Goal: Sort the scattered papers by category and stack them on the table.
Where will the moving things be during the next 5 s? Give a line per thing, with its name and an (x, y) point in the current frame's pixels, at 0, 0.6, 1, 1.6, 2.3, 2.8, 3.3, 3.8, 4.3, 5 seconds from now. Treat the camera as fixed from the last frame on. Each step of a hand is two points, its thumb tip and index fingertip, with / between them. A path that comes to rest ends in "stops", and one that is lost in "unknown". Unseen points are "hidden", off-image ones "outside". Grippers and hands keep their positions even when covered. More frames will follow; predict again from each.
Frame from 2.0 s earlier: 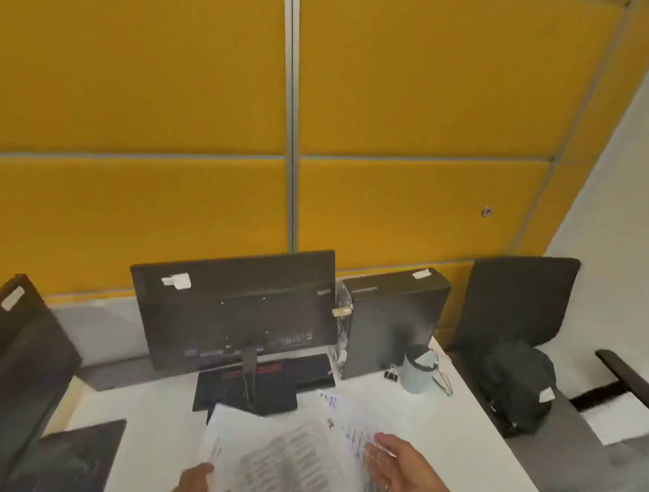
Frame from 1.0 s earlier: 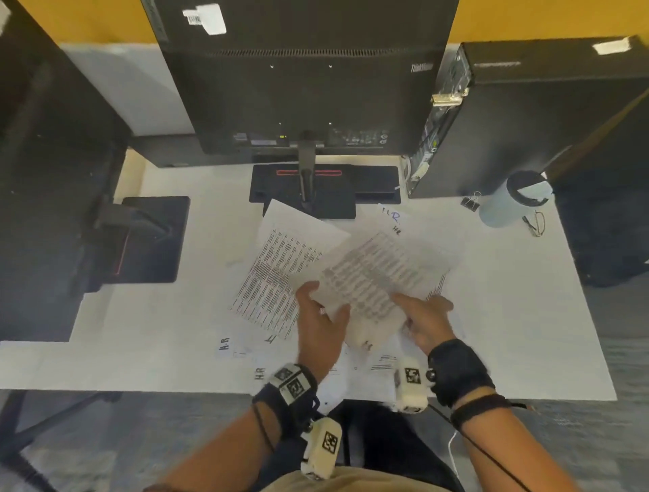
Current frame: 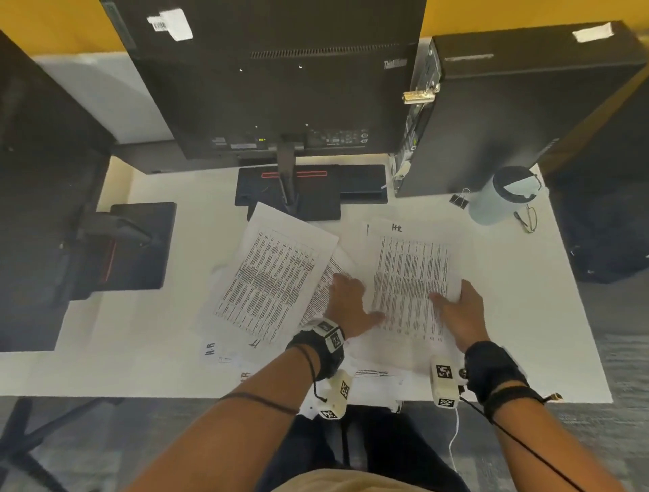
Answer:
bunch of printed sheets headed HR: (411, 289) (415, 267) (416, 264) (371, 312) (346, 313) (363, 307) (370, 289) (399, 244) (505, 321) (499, 340)
printed sheet marked IT: (272, 279) (264, 277) (295, 283) (309, 335) hidden hidden hidden hidden hidden hidden
printed sheet with blue ADMIN heading: hidden hidden hidden hidden (359, 333) (359, 333) (359, 333) (359, 333) (365, 337) (344, 309)
left hand: (386, 314)/(362, 291) (302, 316)/(278, 279) (288, 320)/(299, 318) (272, 323)/(258, 305) (295, 306)/(283, 287) (323, 295)/(287, 274) (342, 261)/(341, 247) (378, 251)/(370, 224) (365, 320)/(358, 263) (321, 276)/(314, 260)
right hand: (433, 292)/(441, 281) (445, 270)/(446, 265) (442, 269)/(438, 267) (393, 311)/(398, 299) (366, 313)/(373, 294) (388, 319)/(385, 300) (392, 282)/(397, 257) (417, 264)/(424, 248) (540, 319)/(538, 302) (535, 342)/(535, 330)

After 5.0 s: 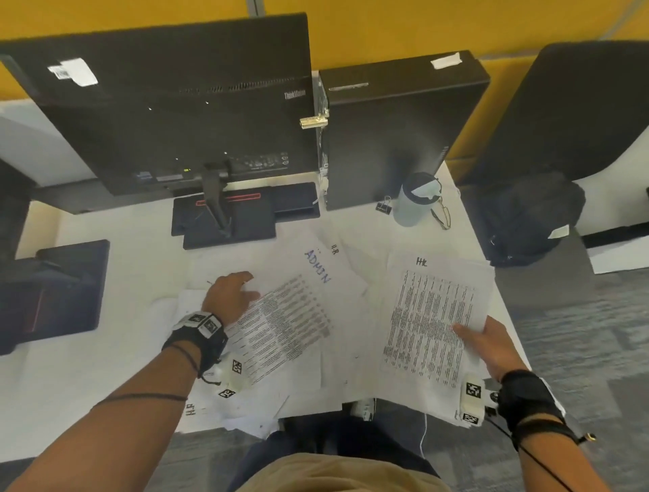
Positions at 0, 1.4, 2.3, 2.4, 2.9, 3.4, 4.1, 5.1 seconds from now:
bunch of printed sheets headed HR: (428, 330) (460, 303) hidden hidden hidden hidden hidden hidden
printed sheet with blue ADMIN heading: (282, 323) (348, 291) (452, 323) (448, 321) (439, 323) stops
printed sheet with black ADMIN heading: (198, 309) (198, 309) (198, 309) (198, 309) (249, 343) (230, 346) (373, 304) (306, 307)
blank white sheet: hidden hidden hidden hidden (266, 269) (266, 269) (266, 269) (222, 320)
left hand: (258, 294)/(252, 280) (300, 280)/(297, 289) (375, 310)/(380, 312) (365, 307)/(366, 306) (228, 333)/(212, 312) (188, 334)/(181, 317) (268, 335)/(241, 292) (146, 351)/(153, 340)
right hand: (456, 326)/(456, 316) (497, 306)/(491, 301) (477, 320)/(481, 316) (471, 317)/(484, 315) (313, 319)/(317, 300) (282, 325)/(303, 285) (404, 295)/(415, 293) (338, 300)/(344, 295)

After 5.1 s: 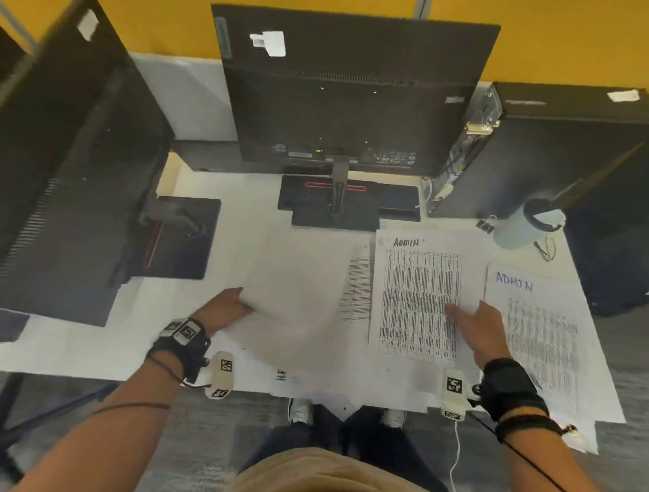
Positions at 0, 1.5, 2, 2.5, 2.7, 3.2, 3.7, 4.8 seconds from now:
printed sheet with black ADMIN heading: (421, 304) (475, 325) (425, 314) (432, 313) (415, 303) (399, 303) (378, 305) (513, 333)
blank white sheet: (299, 299) (219, 289) stops
printed table sheet with small HR label: (355, 284) (387, 290) (391, 269) (400, 278) hidden hidden hidden hidden
printed sheet with large thin HR heading: hidden hidden (342, 267) (342, 267) (343, 280) (337, 272) (350, 253) hidden
left hand: (252, 310)/(256, 301) (371, 295)/(356, 250) (368, 275)/(362, 264) (387, 310)/(376, 314) (336, 299)/(312, 280) (358, 298)/(300, 282) (375, 306)/(356, 299) (418, 315)/(417, 302)
right hand: (449, 305)/(453, 301) (508, 348)/(506, 348) (446, 350)/(450, 351) (432, 342)/(470, 345) (416, 346)/(457, 335) (410, 343)/(447, 316) (403, 326)/(437, 296) (551, 327)/(554, 321)

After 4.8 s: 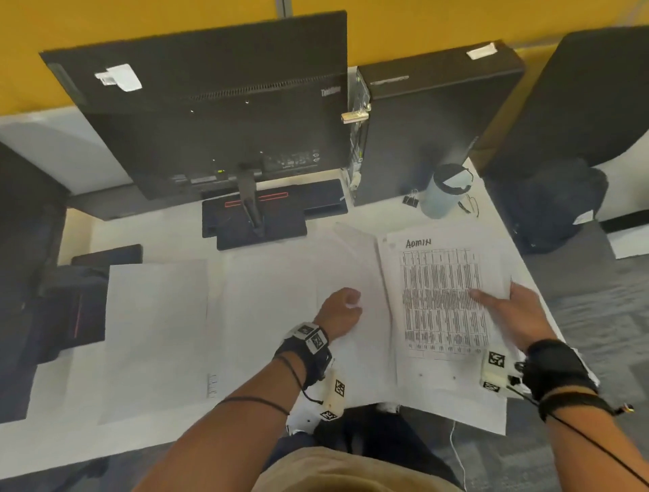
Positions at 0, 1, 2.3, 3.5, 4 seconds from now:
printed sheet with black ADMIN heading: (443, 304) (477, 307) stops
bunch of printed sheets headed IT: (350, 284) (350, 284) (336, 312) (303, 325) (293, 308)
second blank white sheet: (269, 304) (269, 304) (259, 325) (249, 297) (249, 297)
left hand: (358, 309)/(357, 295) (309, 333)/(264, 308) (220, 325)/(220, 332) (313, 303)/(273, 289) (277, 303)/(284, 291)
right hand: (474, 290)/(478, 283) (374, 310)/(374, 299) (370, 314)/(395, 285) (320, 321)/(321, 310) (319, 305)/(355, 283)

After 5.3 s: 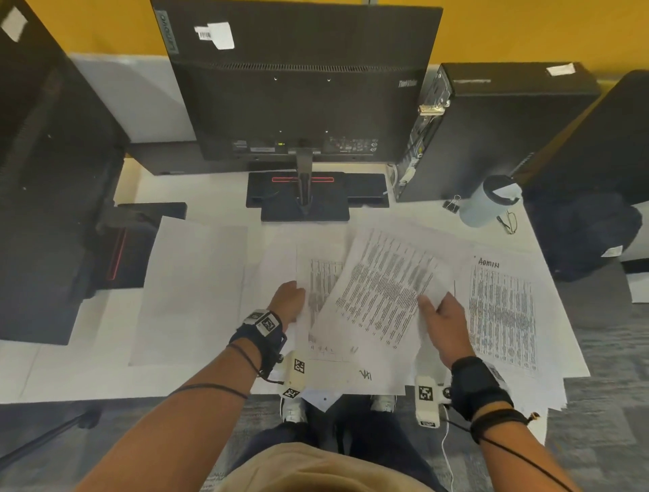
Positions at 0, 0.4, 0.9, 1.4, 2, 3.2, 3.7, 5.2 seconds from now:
blank white sheet: (191, 292) (191, 292) (191, 292) (191, 292) (191, 292) (191, 292) (191, 292) (213, 298)
bunch of printed sheets headed IT: (383, 292) (367, 302) (427, 297) (506, 330) (512, 331) stops
second blank white sheet: (276, 264) (276, 264) (276, 264) (276, 264) (319, 280) (331, 275) (286, 284) (301, 295)
left hand: (300, 289)/(299, 288) (343, 291)/(339, 284) (412, 258)/(427, 249) (387, 308)/(368, 278) (364, 308)/(357, 297) (300, 288)/(304, 276) (273, 283)/(282, 278) (166, 289)/(156, 287)
right hand: (424, 297)/(423, 291) (409, 308)/(432, 278) (465, 273)/(456, 268) (553, 346)/(553, 348) (445, 313)/(453, 291) (354, 286)/(362, 289) (309, 295)/(335, 272) (334, 294)/(333, 295)

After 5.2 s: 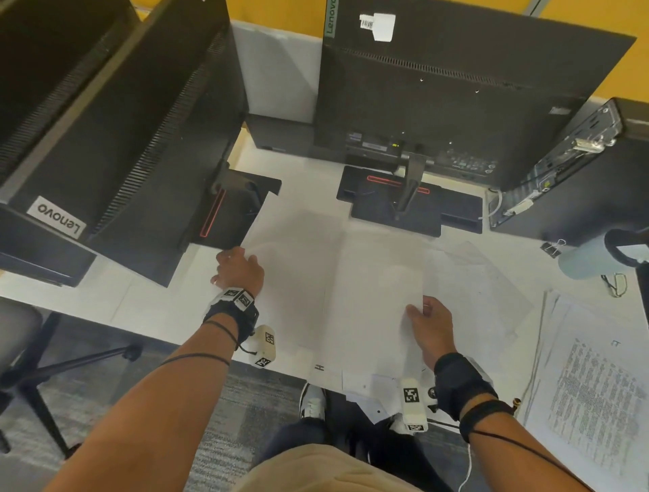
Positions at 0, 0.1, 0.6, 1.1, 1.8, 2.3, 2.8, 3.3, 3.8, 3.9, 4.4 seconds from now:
blank white sheet: (289, 279) (290, 279) (284, 262) (276, 243) hidden hidden hidden hidden hidden hidden hidden
second blank white sheet: (375, 299) (376, 298) (362, 292) (338, 256) (282, 264) stops
second printed sheet marked IT: hidden hidden hidden hidden (402, 322) (402, 322) (425, 305) (471, 290) (457, 334) (460, 333) (454, 325)
printed sheet headed TASKLIST: (369, 273) (369, 273) (369, 273) (369, 273) (369, 273) (369, 273) (369, 273) (369, 273) (377, 298) stops
left hand: (251, 259)/(241, 254) (248, 258)/(240, 256) (236, 248)/(232, 239) (293, 251)/(278, 238) (376, 311)/(377, 284) (390, 318)/(377, 264) (403, 260)/(400, 250) (484, 352)/(478, 327) (411, 360)/(399, 289) (410, 357)/(394, 285) (415, 344)/(387, 299)
right hand: (412, 309)/(410, 309) (410, 307)/(410, 313) (392, 308)/(395, 312) (362, 286)/(365, 282) (447, 350)/(447, 341) (459, 374)/(458, 369) (483, 353)/(477, 358) (496, 304)/(497, 308) (501, 374)/(502, 383) (513, 380)/(524, 382) (499, 378)/(506, 371)

